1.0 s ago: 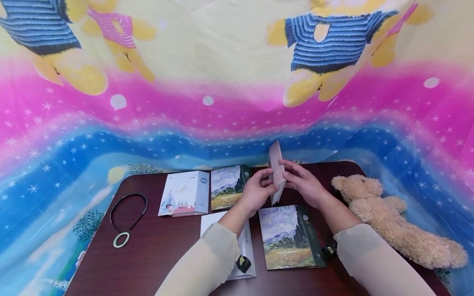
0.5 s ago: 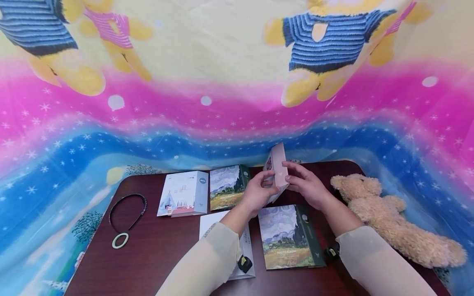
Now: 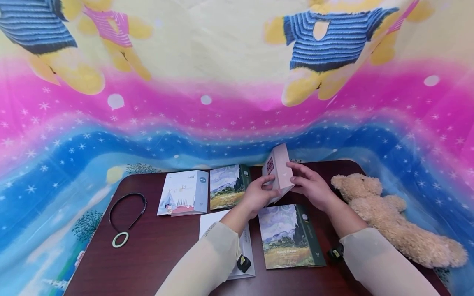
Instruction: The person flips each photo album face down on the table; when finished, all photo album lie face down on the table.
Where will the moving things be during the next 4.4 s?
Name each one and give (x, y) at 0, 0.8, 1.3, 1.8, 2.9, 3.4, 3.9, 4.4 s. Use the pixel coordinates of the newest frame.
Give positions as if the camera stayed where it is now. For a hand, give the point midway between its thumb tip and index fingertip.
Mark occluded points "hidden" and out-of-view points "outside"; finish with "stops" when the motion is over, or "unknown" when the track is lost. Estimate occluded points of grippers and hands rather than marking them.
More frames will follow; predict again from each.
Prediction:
pale pink photo album with red characters: (278, 173) (281, 175) (281, 177) (280, 179) (278, 182) (276, 183) stops
left hand: (281, 184) (279, 189) (279, 190) (278, 190) (276, 189) (274, 189) (270, 189) (258, 187)
right hand: (291, 171) (300, 175) (305, 176) (306, 180) (303, 186) (301, 187) (298, 186) (296, 187)

